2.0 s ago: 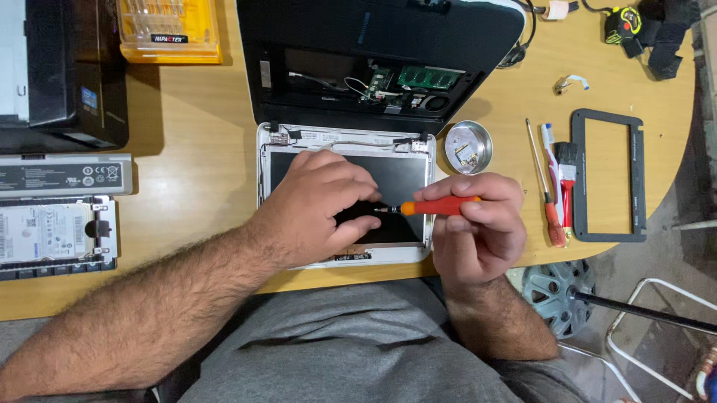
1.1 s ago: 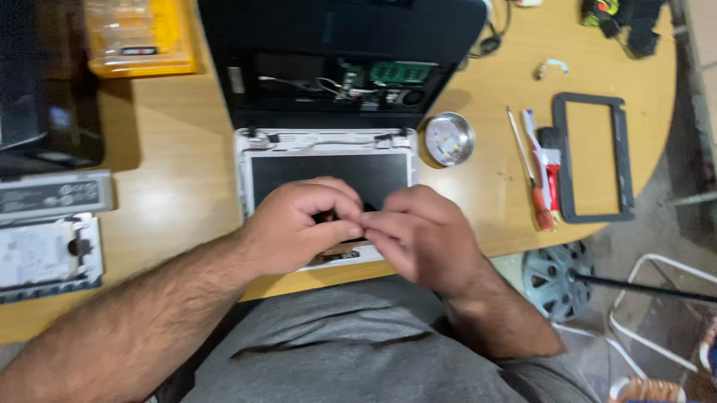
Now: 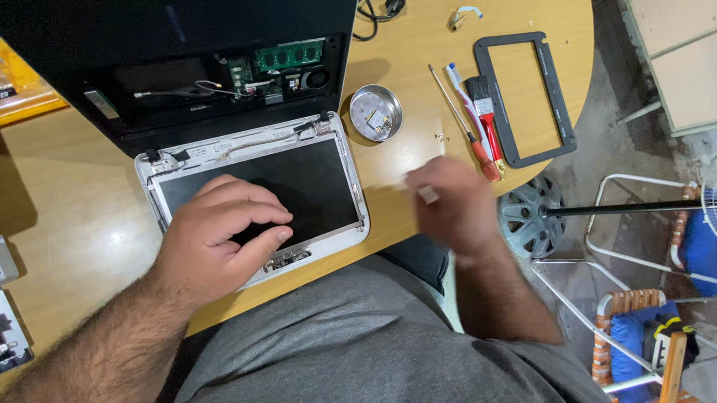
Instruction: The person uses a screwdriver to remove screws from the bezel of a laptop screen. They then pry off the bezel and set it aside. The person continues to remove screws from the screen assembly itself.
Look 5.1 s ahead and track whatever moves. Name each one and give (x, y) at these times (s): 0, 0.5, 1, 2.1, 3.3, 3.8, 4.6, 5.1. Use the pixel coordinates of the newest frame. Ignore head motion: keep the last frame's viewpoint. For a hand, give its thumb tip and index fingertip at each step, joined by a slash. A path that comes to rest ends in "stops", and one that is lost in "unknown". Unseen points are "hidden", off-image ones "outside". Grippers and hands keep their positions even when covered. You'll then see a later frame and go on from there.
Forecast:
right hand: (421, 184)/(408, 186) (462, 150)/(465, 165) (467, 155)/(478, 174) (461, 147)/(458, 158) (448, 123)/(442, 129) (455, 126)/(448, 130) (445, 129)/(453, 146) (542, 127)/(532, 100)

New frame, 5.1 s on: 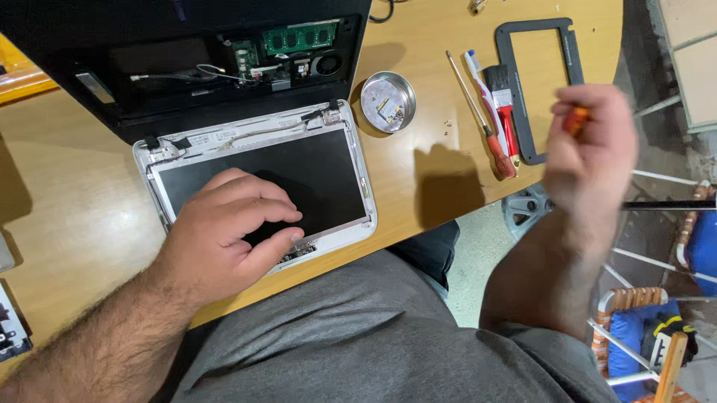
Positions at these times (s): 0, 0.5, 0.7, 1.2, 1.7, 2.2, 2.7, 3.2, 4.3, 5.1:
small orange-red precision screwdriver: (576, 121) (480, 198) (400, 220) (172, 294) (172, 289) (170, 291) (155, 308) hidden hidden (158, 296)
left hand: (303, 229)/(299, 220) (185, 189)/(187, 186) (155, 237)/(169, 224) (186, 286)/(172, 277) (187, 286)/(172, 277) (185, 286)/(171, 276) (186, 286)/(174, 276) (182, 294)/(171, 275) (193, 283)/(177, 276) (151, 269)/(143, 267)
right hand: (569, 124)/(560, 95) (501, 223)/(519, 196) (402, 238)/(418, 210) (166, 301)/(140, 291) (172, 298)/(149, 289) (174, 298)/(154, 290) (174, 318)/(156, 308) (167, 305)/(138, 328) (161, 315)/(127, 314) (170, 301)/(160, 305)

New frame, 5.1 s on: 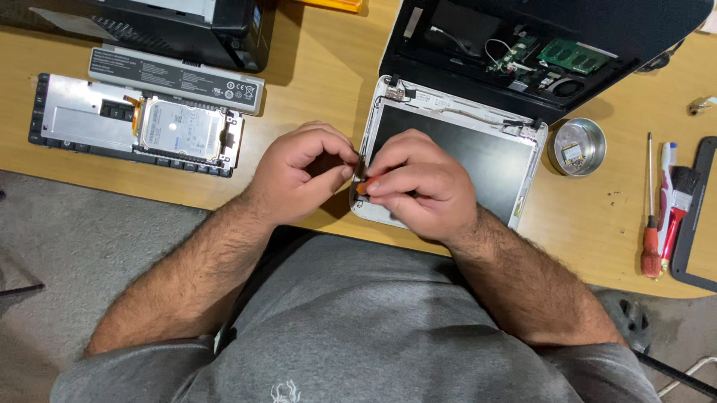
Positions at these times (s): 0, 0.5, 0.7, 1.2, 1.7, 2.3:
small orange-red precision screwdriver: (366, 185) (367, 185) hidden hidden hidden (336, 155)
left hand: (352, 166)/(352, 162) (356, 178)/(357, 170) (361, 188)/(362, 182) (369, 198)/(373, 188) (369, 193)/(359, 189) (357, 173)/(352, 165)
right hand: (369, 194)/(366, 191) (368, 195)/(364, 192) (378, 192)/(358, 186) (367, 217)/(361, 192) (379, 184)/(355, 179) (390, 162)/(386, 142)

